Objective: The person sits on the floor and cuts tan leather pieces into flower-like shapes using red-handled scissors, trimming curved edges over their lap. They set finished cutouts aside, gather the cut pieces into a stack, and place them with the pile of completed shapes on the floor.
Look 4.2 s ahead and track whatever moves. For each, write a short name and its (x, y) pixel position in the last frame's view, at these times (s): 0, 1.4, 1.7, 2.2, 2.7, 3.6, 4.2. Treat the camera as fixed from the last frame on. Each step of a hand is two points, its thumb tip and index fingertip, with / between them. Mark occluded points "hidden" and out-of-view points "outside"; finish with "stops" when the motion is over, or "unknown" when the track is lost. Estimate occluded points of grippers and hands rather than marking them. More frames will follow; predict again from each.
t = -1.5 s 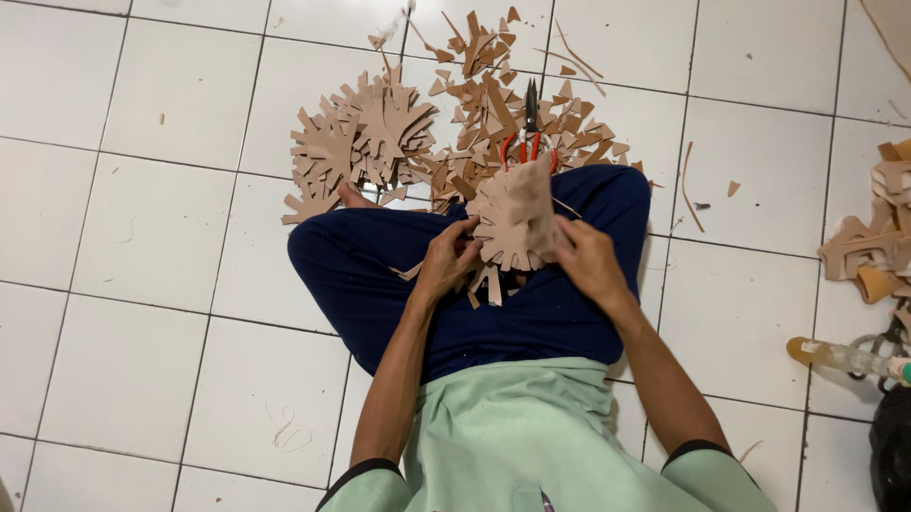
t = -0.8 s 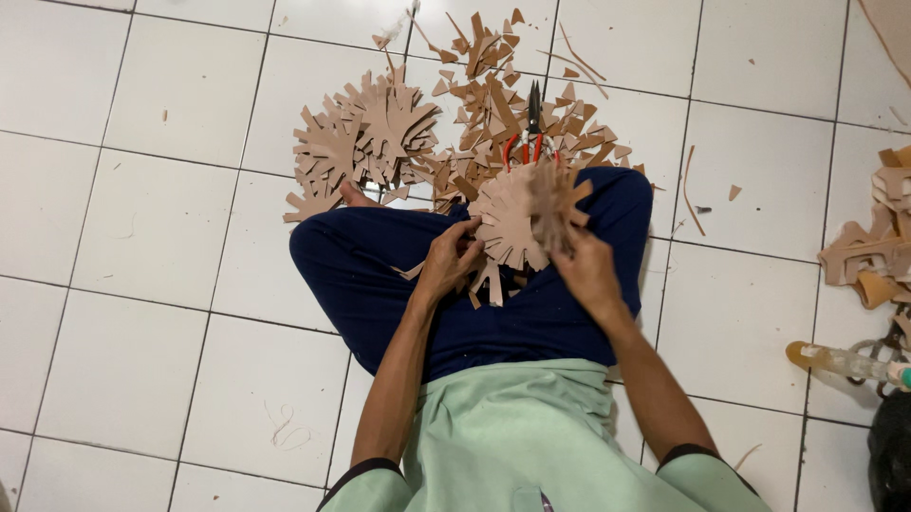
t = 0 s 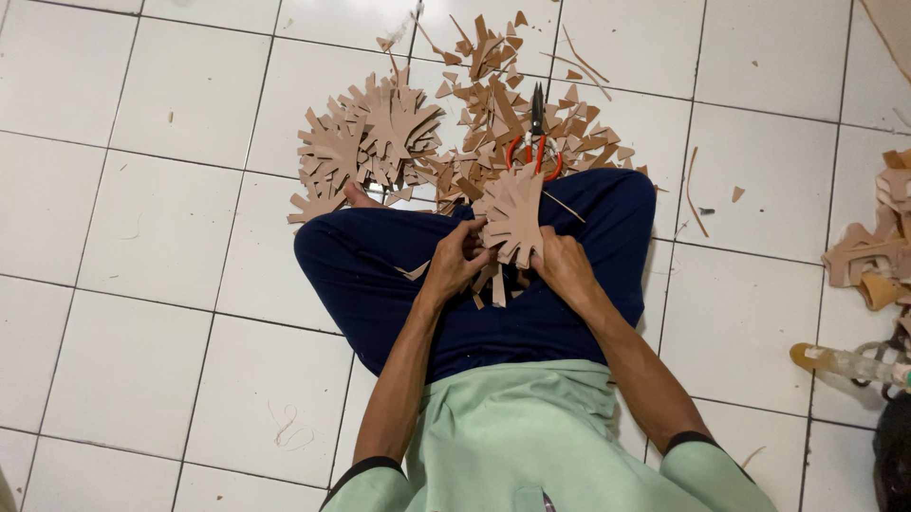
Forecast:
right hand: (528, 251)/(539, 232) (560, 231)/(560, 212) (527, 250)/(534, 223) (558, 229)/(552, 213) (530, 253)/(533, 220) (533, 264)/(521, 219) (528, 260)/(524, 212)

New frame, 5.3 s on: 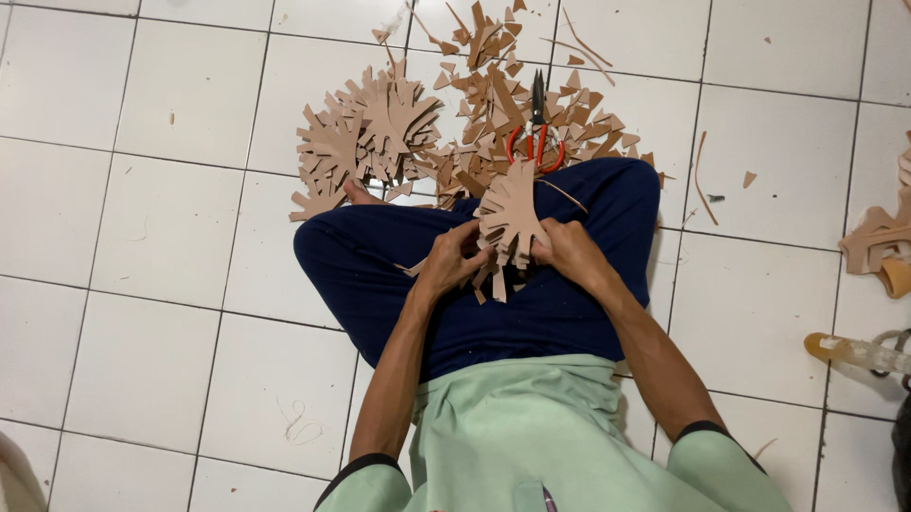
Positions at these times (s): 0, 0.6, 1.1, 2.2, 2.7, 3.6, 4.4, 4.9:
stack of tan leather cutouts: (510, 216) (512, 217) (516, 216) (510, 218) (512, 218) (502, 215) (504, 238) (499, 237)
left hand: (491, 250)/(486, 220) (494, 248)/(488, 227) (501, 254)/(488, 217) (495, 242)/(487, 220) (494, 248)/(492, 238) (499, 257)/(493, 216) (528, 248)/(506, 210) (500, 234)/(497, 206)
right hand: (524, 242)/(542, 234) (527, 249)/(547, 242) (542, 234)/(545, 224) (531, 250)/(539, 238) (531, 248)/(534, 222) (509, 242)/(526, 199) (503, 261)/(524, 230) (495, 269)/(512, 209)

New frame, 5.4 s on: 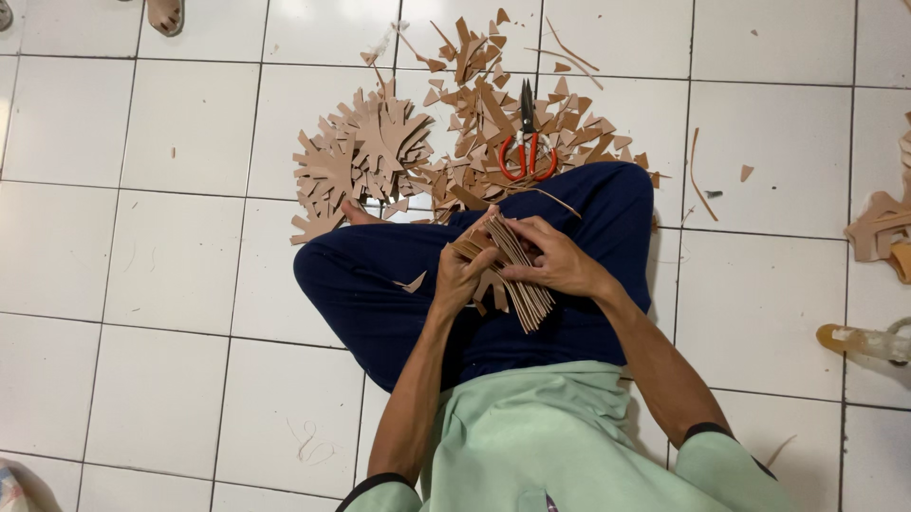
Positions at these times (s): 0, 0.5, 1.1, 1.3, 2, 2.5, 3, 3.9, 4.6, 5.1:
stack of tan leather cutouts: (512, 270) (508, 264) (502, 246) (515, 240) (502, 243) (476, 229) (307, 199) (267, 267) (235, 286) (235, 286)
tan leather flower cutout: (316, 223) (316, 223) (316, 223) (316, 223) (316, 223) (316, 223) (316, 223) (316, 223) (325, 220) (263, 198)
left hand: (497, 250)/(492, 216) (498, 245)/(495, 224) (531, 249)/(512, 223) (506, 258)/(469, 201) (494, 272)/(478, 264) (473, 259)/(459, 252) (342, 223)/(327, 222) (299, 280)/(291, 287) (364, 231)/(318, 207) (269, 191)/(281, 210)
right hand: (506, 275)/(504, 222) (500, 263)/(503, 223) (501, 262)/(505, 239) (509, 243)/(503, 220) (494, 252)/(502, 218) (514, 258)/(496, 221) (397, 216)/(376, 169) (482, 228)/(482, 206) (518, 270)/(538, 242) (517, 254)/(514, 248)

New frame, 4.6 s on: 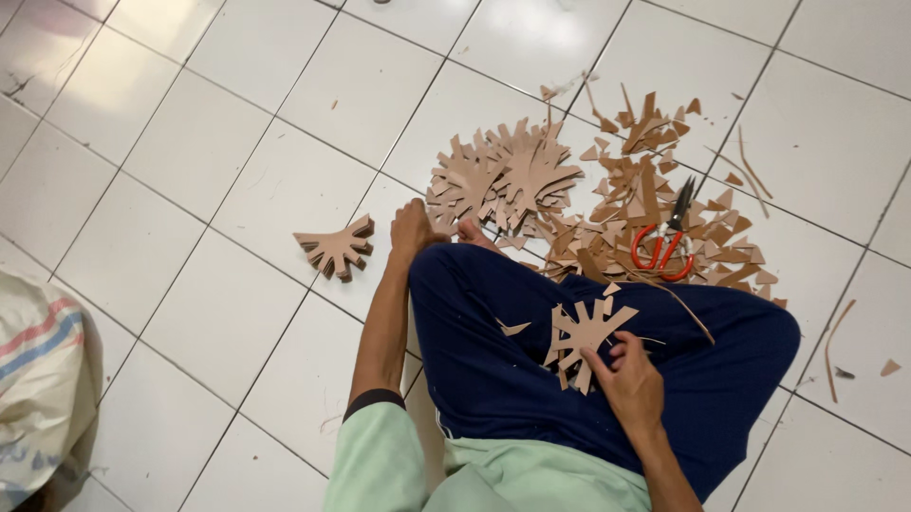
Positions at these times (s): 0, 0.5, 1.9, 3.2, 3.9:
tan leather flower cutout: (589, 336) (582, 330) (580, 266) (631, 297) (628, 321)
tan leather flower cutout: (438, 225) (406, 188) hidden hidden hidden
loose bunch of tan leather cutouts: (531, 171) (531, 171) (560, 195) (592, 293) (589, 292)
left hand: (454, 241)/(423, 200) (396, 171)/(395, 191) (542, 203)/(531, 177) (543, 261)/(545, 262) (559, 287)/(561, 276)
right hand: (585, 349)/(618, 332) (591, 333)/(589, 324) (590, 260)/(577, 238) (633, 291)/(634, 270) (608, 319)/(611, 303)

